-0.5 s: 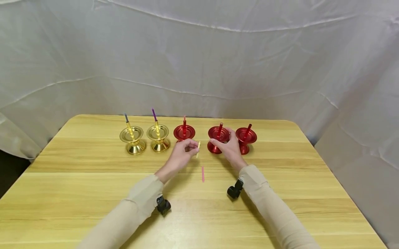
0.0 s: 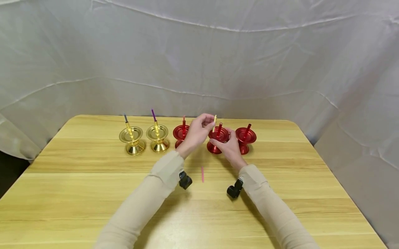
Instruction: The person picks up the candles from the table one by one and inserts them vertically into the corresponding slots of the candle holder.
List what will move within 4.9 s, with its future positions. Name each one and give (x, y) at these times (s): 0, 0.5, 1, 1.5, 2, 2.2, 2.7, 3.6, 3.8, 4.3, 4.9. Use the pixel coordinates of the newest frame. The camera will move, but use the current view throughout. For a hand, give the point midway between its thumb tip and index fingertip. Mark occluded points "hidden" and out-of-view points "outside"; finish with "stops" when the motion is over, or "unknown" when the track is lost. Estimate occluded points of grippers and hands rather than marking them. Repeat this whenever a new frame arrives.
pale yellow candle: (214, 123) (221, 115) (221, 117) stops
left hand: (216, 121) (222, 112) (223, 114) (225, 115) (224, 115) (224, 115) (225, 115) (220, 122) (219, 125) (214, 134) (203, 151)
right hand: (220, 133) (219, 134) (219, 133) (219, 134) (219, 133) (220, 133) (220, 134) (219, 134) (220, 133) (228, 145) (254, 134)

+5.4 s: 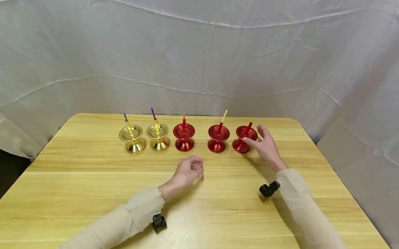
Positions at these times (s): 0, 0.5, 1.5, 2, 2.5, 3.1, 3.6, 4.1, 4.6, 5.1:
pink candle: (203, 174) (203, 173) (202, 168) (198, 163) (209, 149) (231, 139) (249, 124) (254, 116) (253, 116) (252, 119)
left hand: (204, 166) (203, 171) (203, 168) (201, 165) (211, 151) (235, 137) (251, 122) (257, 113) (255, 113) (254, 117)

